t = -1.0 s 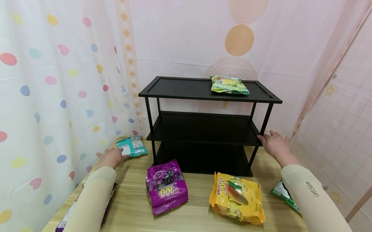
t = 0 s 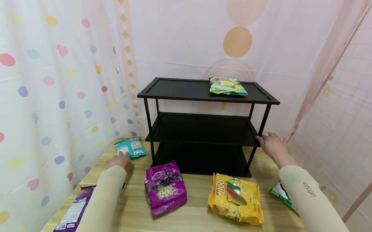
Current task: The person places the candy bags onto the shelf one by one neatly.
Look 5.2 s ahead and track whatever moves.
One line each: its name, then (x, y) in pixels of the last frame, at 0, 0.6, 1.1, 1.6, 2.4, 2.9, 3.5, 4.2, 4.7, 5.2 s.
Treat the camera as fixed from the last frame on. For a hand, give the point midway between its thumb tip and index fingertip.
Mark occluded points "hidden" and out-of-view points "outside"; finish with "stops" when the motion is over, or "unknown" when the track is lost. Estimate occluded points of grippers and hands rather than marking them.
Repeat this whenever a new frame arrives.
teal Fox's candy bag: (131, 148) (130, 149) (131, 150) (133, 151) (136, 152) (137, 147) (135, 152) (134, 160) (132, 164) (132, 169)

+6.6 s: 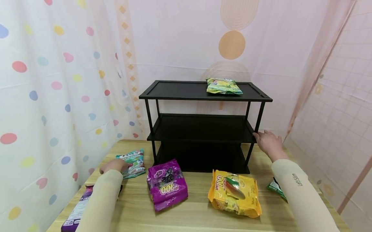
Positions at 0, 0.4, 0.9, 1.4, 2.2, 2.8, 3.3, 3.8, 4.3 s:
teal Fox's candy bag: (131, 164) (132, 164) (132, 164) (132, 163) (133, 163) (134, 159) (133, 151) (134, 140) (135, 129)

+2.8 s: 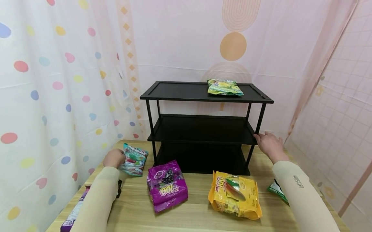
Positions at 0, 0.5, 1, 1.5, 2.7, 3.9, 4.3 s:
teal Fox's candy bag: (134, 160) (133, 151) (134, 140) (135, 130) (131, 99) (131, 68) hidden
left hand: (115, 158) (115, 148) (115, 138) (116, 128) (111, 96) (110, 64) unknown

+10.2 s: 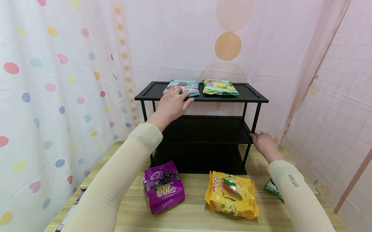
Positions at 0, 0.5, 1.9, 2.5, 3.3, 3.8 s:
left hand: (183, 97) (183, 97) (174, 107) (167, 117) (145, 124) (131, 125)

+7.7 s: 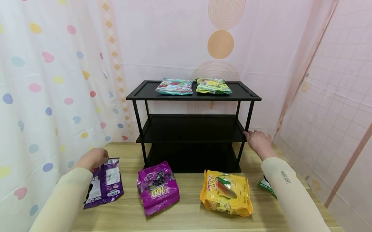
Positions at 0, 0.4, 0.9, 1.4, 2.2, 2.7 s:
dark purple Fox's candy bag: hidden (111, 169) (114, 167) (115, 170) (119, 167) (119, 169)

